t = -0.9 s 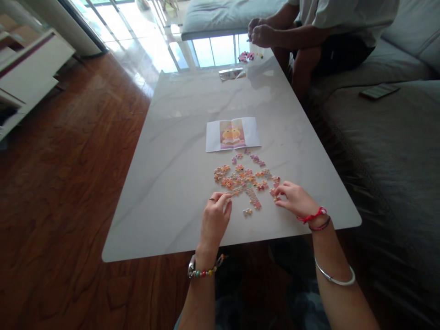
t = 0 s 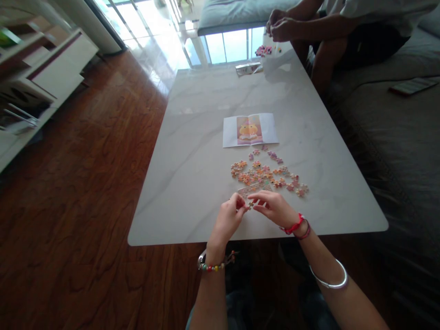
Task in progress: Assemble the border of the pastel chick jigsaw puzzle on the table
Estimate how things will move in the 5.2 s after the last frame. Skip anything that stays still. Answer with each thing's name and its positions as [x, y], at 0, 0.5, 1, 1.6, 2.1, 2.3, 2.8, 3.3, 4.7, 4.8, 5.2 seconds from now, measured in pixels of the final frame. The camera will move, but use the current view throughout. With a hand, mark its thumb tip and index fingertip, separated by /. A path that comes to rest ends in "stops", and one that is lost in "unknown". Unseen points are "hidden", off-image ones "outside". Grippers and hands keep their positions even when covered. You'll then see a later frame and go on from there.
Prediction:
joined pair of puzzle pieces: [250, 204] [244, 203] [258, 205] [269, 201] [254, 202] [248, 204] stops
left hand: [246, 207]/[245, 208] [244, 204]/[239, 206] [255, 207]/[251, 209] [268, 207]/[269, 204] [234, 198]/[235, 195] [234, 199]/[237, 194] [240, 206]/[242, 205] [239, 204]/[241, 207] [242, 207]/[239, 203] stops
right hand: [255, 206]/[248, 200] [247, 206]/[244, 200] [265, 201]/[261, 198] [275, 203]/[271, 201] [256, 202]/[256, 201] [251, 205]/[250, 206] [249, 202]/[247, 204] [251, 199]/[249, 202] [246, 204]/[244, 205] stops

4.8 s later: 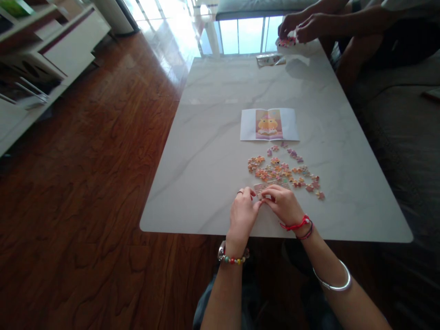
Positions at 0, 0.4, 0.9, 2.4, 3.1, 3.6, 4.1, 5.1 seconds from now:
pink puzzle edge piece: hidden hidden hidden hidden hidden hidden [308, 188] [267, 206]
left hand: [260, 203]/[255, 198] [259, 205]/[254, 199] [256, 196]/[261, 191] [261, 200]/[261, 194] [260, 199]/[261, 194] [261, 200]/[261, 193] [261, 197]/[263, 191] [257, 203]/[263, 196]
right hand: [265, 198]/[262, 198] [264, 198]/[261, 199] [263, 200]/[260, 202] [267, 203]/[267, 204] [291, 194]/[282, 190] [321, 197]/[321, 196] [311, 190]/[309, 187] [269, 210]/[267, 208]

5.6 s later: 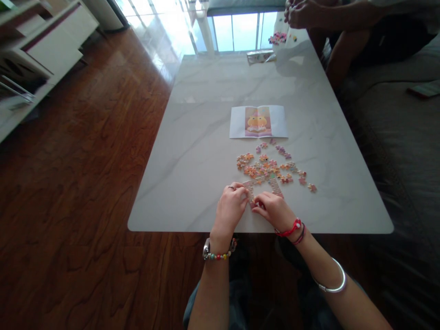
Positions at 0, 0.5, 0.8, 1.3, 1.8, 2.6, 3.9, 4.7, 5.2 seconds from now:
pink puzzle edge piece: [252, 204] [252, 203] [253, 203] [252, 204] [252, 204] [253, 203] [301, 195] stops
left hand: [246, 198]/[250, 195] [249, 199]/[250, 195] [249, 200]/[249, 195] [248, 199]/[249, 195] [248, 199]/[250, 195] [249, 198]/[250, 195] [247, 185]/[246, 186] [242, 186]/[241, 186] [243, 187]/[243, 187]
right hand: [254, 209]/[256, 207] [254, 209]/[256, 207] [255, 209]/[257, 204] [255, 211]/[256, 208] [256, 210]/[256, 209] [256, 208]/[255, 206] [315, 188]/[313, 188] [310, 183]/[307, 177] [300, 183]/[300, 182]

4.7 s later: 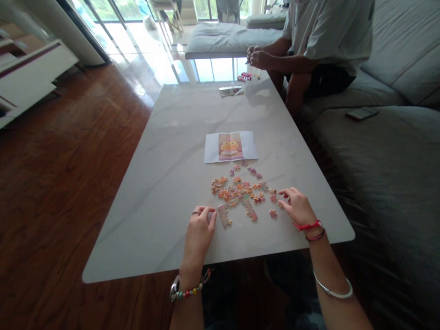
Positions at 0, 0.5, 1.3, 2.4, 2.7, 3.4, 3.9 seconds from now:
pink puzzle piece: [274, 199] [272, 199] [226, 227] stops
left hand: [216, 212]/[216, 212] [217, 213]/[218, 212] [223, 225]/[224, 217] stops
right hand: [280, 200]/[277, 195] [273, 202]/[272, 200] [230, 232]/[230, 234] [230, 234]/[230, 238] [235, 231]/[231, 233] [230, 233]/[233, 231] [230, 230]/[232, 232]

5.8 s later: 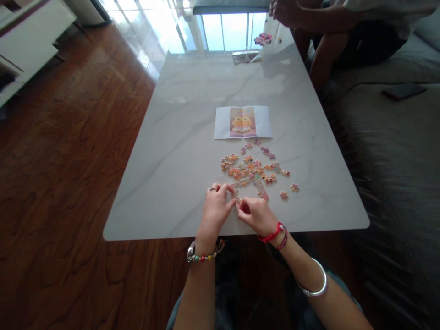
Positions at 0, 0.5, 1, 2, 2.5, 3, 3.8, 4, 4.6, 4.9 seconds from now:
pink puzzle piece: [239, 204] [254, 195] [285, 187] stops
peach puzzle edge piece: [294, 188] [294, 188] [294, 188] [261, 194] [238, 203] [236, 205] stops
left hand: [233, 200]/[233, 194] [232, 200]/[233, 195] [231, 192]/[230, 187] [228, 192]/[229, 189] [235, 202]/[234, 199] [233, 202]/[234, 198] [223, 198]/[223, 198] [222, 197]/[223, 198] [229, 201]/[234, 200] [232, 197]/[237, 195]
right hand: [239, 209]/[240, 213] [257, 196]/[255, 201] [305, 176]/[301, 177] [266, 199]/[258, 191] [239, 206]/[233, 202] [237, 209]/[235, 211] [278, 200]/[279, 190] [279, 197]/[279, 192] [288, 197]/[286, 191] [278, 200]/[278, 191]

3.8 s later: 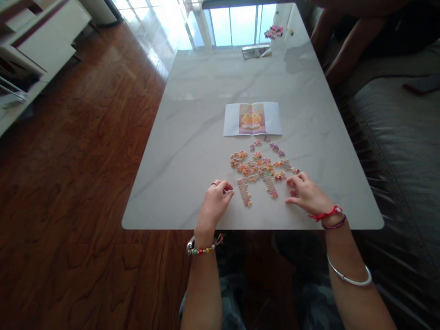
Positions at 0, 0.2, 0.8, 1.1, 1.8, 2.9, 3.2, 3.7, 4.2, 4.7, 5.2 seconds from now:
pink puzzle edge piece: [293, 192] [294, 192] [296, 192] [286, 195] [260, 208] [252, 208] [254, 206] [271, 200] [278, 198] stops
left hand: [232, 192]/[233, 193] [232, 192]/[232, 193] [239, 196]/[244, 195] [242, 192]/[246, 190] [242, 198]/[246, 196] [244, 201]/[247, 200] [244, 201]/[247, 200] [245, 201]/[247, 200] [248, 197]/[251, 197] [269, 202]/[277, 195] [268, 204]/[279, 196]
right hand: [287, 196]/[288, 187] [289, 194]/[288, 189] [298, 194]/[296, 187] [287, 196]/[288, 187] [264, 207]/[261, 206] [253, 212]/[250, 211] [254, 206]/[253, 204] [271, 201]/[271, 196] [278, 197]/[278, 193] [278, 197]/[277, 199] [278, 197]/[277, 198]

